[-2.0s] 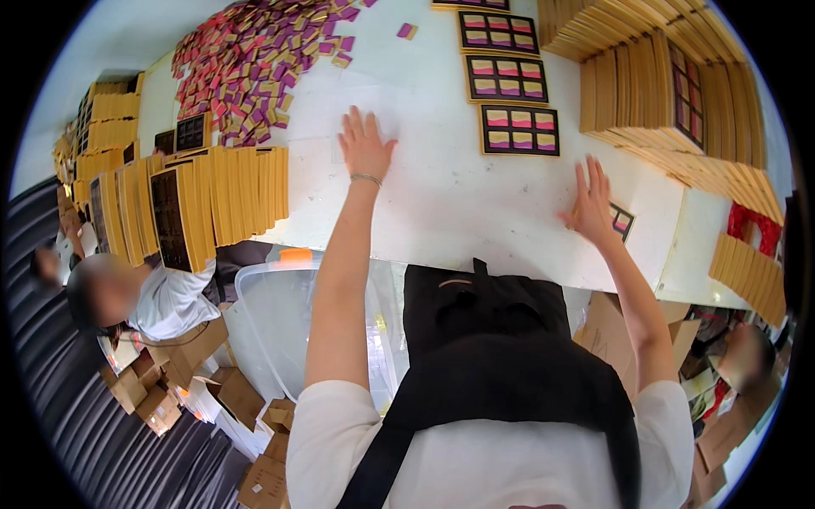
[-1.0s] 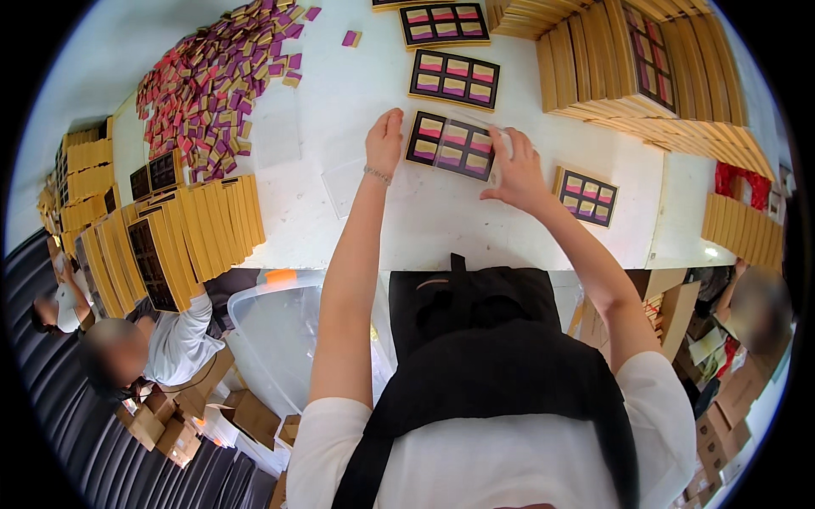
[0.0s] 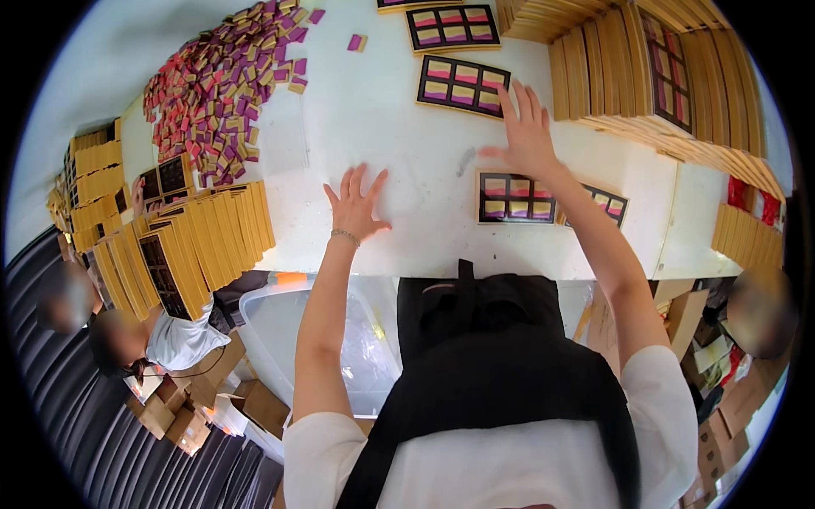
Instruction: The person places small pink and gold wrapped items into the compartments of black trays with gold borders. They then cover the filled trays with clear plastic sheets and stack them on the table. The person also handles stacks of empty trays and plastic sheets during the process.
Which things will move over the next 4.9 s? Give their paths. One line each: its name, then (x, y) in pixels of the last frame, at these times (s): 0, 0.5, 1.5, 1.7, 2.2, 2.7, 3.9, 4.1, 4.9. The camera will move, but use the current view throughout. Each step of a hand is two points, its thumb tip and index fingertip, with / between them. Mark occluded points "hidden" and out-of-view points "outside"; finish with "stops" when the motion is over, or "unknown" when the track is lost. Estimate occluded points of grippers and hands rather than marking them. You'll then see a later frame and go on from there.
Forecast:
filled black and gold tray: (463, 87) (423, 156) (423, 153) (405, 172) (412, 165) (497, 176) (500, 186) stops
filled black and gold tray: (453, 27) (453, 27) (453, 27) (453, 27) (453, 27) (453, 27) (398, 127) (405, 132) (463, 146)
clear plastic sheet: (363, 193) (403, 163) (426, 151) (409, 168) hidden hidden hidden hidden hidden
clear plastic sheet: hidden hidden hidden hidden hidden (325, 350) (410, 130) (418, 127) hidden
left hand: (386, 225)/(383, 173) (400, 194)/(389, 130) (404, 164)/(389, 154) (386, 183)/(361, 179) (320, 289)/(314, 284) (323, 341)/(314, 343) (384, 160)/(392, 156) (364, 175)/(367, 167) (424, 166)/(400, 152)
right hand: (480, 153)/(502, 88) (451, 175)/(439, 91) (457, 178)/(423, 125) (429, 176)/(403, 131) (408, 169)/(393, 135) (481, 183)/(472, 147) (464, 176)/(425, 107) (463, 153)/(415, 103) (436, 94)/(432, 57)

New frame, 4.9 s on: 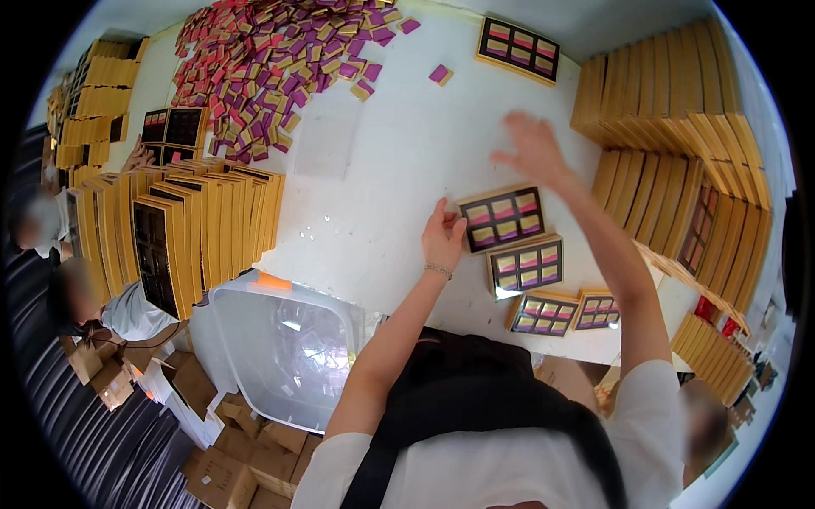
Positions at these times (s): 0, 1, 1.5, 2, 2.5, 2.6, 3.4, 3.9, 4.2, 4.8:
filled black and gold tray: (542, 314) (542, 314) (542, 314) (542, 314) (542, 314) (542, 314) (542, 314) (542, 314) (542, 314) (713, 267)
filled black and gold tray: (502, 218) (521, 230) (521, 230) (521, 230) (521, 230) hidden hidden hidden hidden hidden
filled black and gold tray: (518, 50) (518, 50) (441, 163) (436, 162) (501, 207) (514, 218) (585, 274) (719, 184) (694, 183) (694, 183)
clear plastic sheet: (325, 146) (446, 160) (441, 163) (437, 162) hidden hidden hidden hidden hidden hidden
left hand: (456, 220)/(437, 197) (423, 165)/(451, 207) (386, 157)/(393, 159) (396, 164)/(381, 157) (480, 216)/(452, 195) (484, 229)/(460, 215) (587, 296)/(592, 254) (743, 215)/(734, 204) (599, 285)/(593, 224) (682, 293)/(744, 306)
right hand: (496, 159)/(506, 121) (497, 198)/(467, 141) (491, 175)/(468, 128) (477, 177)/(458, 128) (531, 226)/(538, 174) (536, 234)/(552, 186) (619, 322)/(617, 300) (725, 283)/(720, 272) (606, 331)/(628, 301) (577, 326)/(605, 295)

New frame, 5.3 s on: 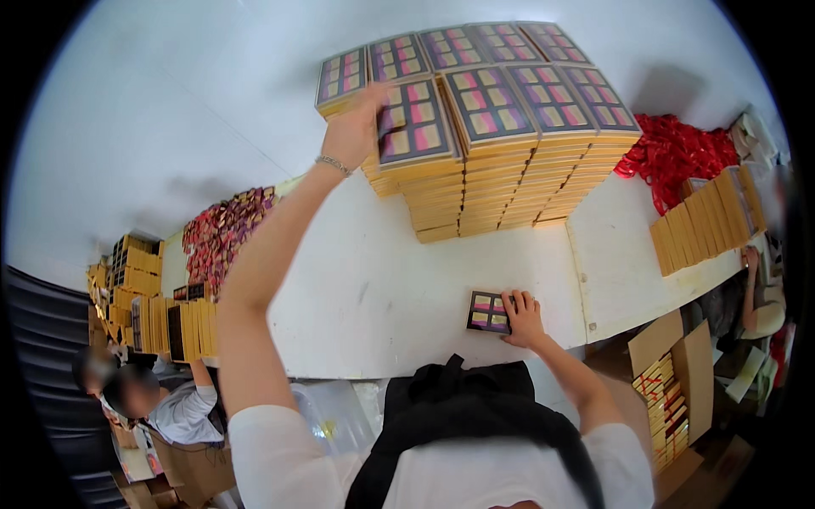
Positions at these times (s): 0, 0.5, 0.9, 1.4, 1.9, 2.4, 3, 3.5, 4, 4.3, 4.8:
filled black and gold tray: (413, 123) (434, 111) (464, 97) hidden hidden hidden hidden hidden hidden hidden hidden
filled black and gold tray: (494, 313) (448, 311) (405, 269) (405, 220) (405, 220) (405, 220) (405, 220) (405, 220) (395, 214) (405, 243) (269, 268)
stack of empty trays: (194, 328) (194, 328) (194, 328) (194, 328) (207, 328) (260, 312) (377, 310) (490, 278) stops
pair of empty gold-backed trays: hidden hidden hidden hidden hidden (274, 282) (274, 282) (274, 282) (326, 303) (409, 338) (413, 348)
left hand: (376, 123)/(394, 92) (404, 115)/(401, 107) (359, 323)/(357, 324) (236, 380)/(245, 375) (231, 353)/(240, 338) (267, 330)/(283, 315) (362, 301)/(391, 300) (357, 284)/(344, 248) (324, 321)/(320, 297) (405, 351)/(392, 329) (212, 364)/(214, 361)
right hand: (506, 336)/(505, 292) (462, 337)/(466, 293) (407, 315)/(407, 282) (340, 266)/(346, 241) (252, 296)/(262, 296) (317, 277)/(325, 273) (439, 288)/(434, 276) (566, 312)/(562, 308) (400, 234)/(406, 213) (409, 270)/(419, 238) (291, 261)/(277, 233)

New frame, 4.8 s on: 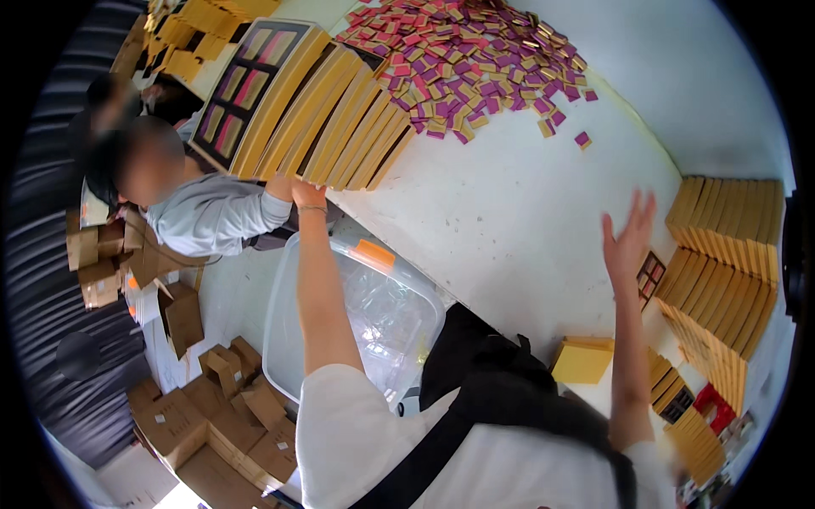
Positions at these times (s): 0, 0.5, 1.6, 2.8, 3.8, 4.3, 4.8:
filled black and gold tray: (648, 279) (648, 279) (657, 291) (641, 395) (705, 456) (733, 445) (742, 431)
stack of filled trays: (303, 112) (353, 84) (717, 222) (735, 286) (752, 312) (754, 328) (741, 299)
left hand: (299, 168)/(303, 163) (297, 180)/(305, 174) (622, 197)/(619, 203) (669, 235)/(664, 240) (765, 267)/(759, 247) (748, 246)/(744, 244) (642, 232)/(634, 228)
right hand: (606, 221)/(639, 196) (307, 225)/(292, 156) (676, 298)/(693, 292) (641, 450)/(650, 400) (671, 493)/(688, 470) (717, 461)/(725, 451) (723, 448)/(733, 446)

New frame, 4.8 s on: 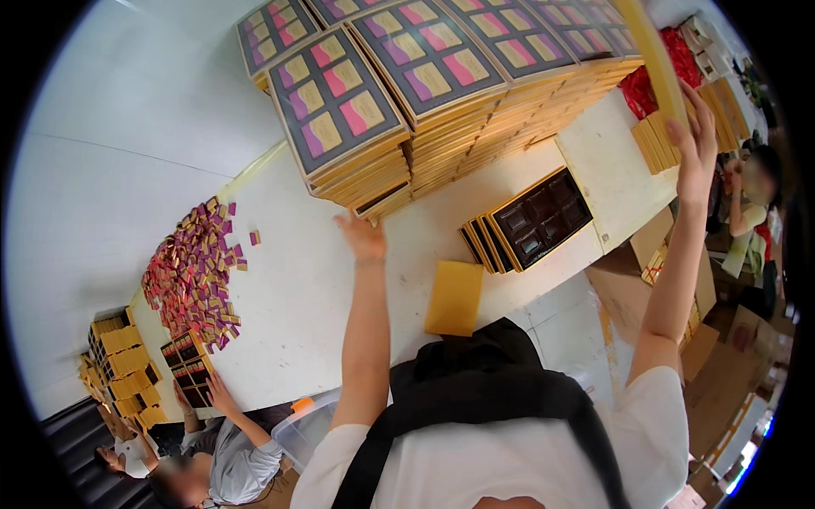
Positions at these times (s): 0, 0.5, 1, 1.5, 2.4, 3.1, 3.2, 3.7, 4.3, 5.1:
filled black and gold tray: (656, 64) (651, 135) (613, 185) (569, 167) (551, 182) stops
stack of empty trays: (527, 223) (527, 223) (527, 223) (527, 223) (527, 223) (403, 297) (372, 276) (351, 183) (381, 299) (388, 302)
stack of filled trays: (341, 127) (363, 139) (344, 142) stops
pair of empty gold-backed trays: (455, 298) (455, 298) (459, 291) (413, 285) (314, 226) (298, 163) stops
left hand: (330, 211)/(348, 200) (346, 204)/(366, 212) (481, 312)/(461, 265) (424, 298)/(427, 262) (349, 261)/(330, 211) (321, 284)/(347, 280) (301, 259)/(330, 251) (256, 186)/(291, 177) (291, 252)/(324, 248) (315, 298)/(343, 294)
right hand: (677, 118)/(685, 86) (676, 178)/(677, 150) (611, 205)/(626, 199) (570, 196)/(579, 177) unknown

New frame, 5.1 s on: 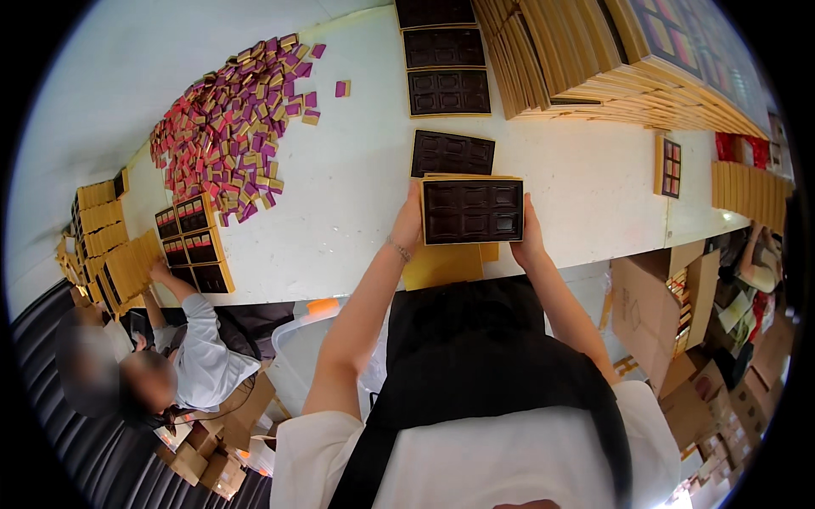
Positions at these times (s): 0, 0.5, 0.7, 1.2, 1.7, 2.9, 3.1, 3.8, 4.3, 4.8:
stack of empty trays: (472, 210) (477, 186) (478, 190) (361, 46) (384, 24) (445, 112) (391, 126) (383, 175) (369, 156) (369, 156)
empty black and gold tray: (453, 154) (455, 135) (464, 137) stops
empty black and gold tray: (442, 266) (442, 266) (442, 266) (442, 266) (442, 266) (442, 266) (442, 266) (442, 266) (441, 248) (359, 214)
empty black and gold tray: (488, 252) (488, 252) (488, 252) (488, 252) (488, 252) (488, 252) (488, 252) (488, 252) (468, 220) (455, 234)
empty black and gold tray: hidden hidden hidden hidden (332, 37) (352, 28) stops
empty black and gold tray: hidden hidden hidden hidden (366, 48) (362, 59) stops
empty black and gold tray: hidden hidden hidden hidden hidden (424, 153) (377, 164) (371, 109) (364, 107) (364, 107)
left hand: (409, 180)/(435, 186) (425, 146)/(411, 154) (415, 144)/(416, 153) (299, 39)/(333, 38) (321, 55)/(308, 45) (366, 87)/(364, 53) (358, 84)/(353, 54) (357, 128)/(351, 98) (407, 272)/(429, 242) (336, 219)/(339, 203)
right hand: (530, 194)/(501, 188) (509, 199)/(509, 174) (508, 202)/(508, 169) (394, 33)/(394, 29) (414, 18)/(415, 15) (483, 127)/(479, 113) (427, 137)/(430, 113) (417, 171)/(422, 162) (498, 262)/(487, 219) (493, 208)/(490, 208)

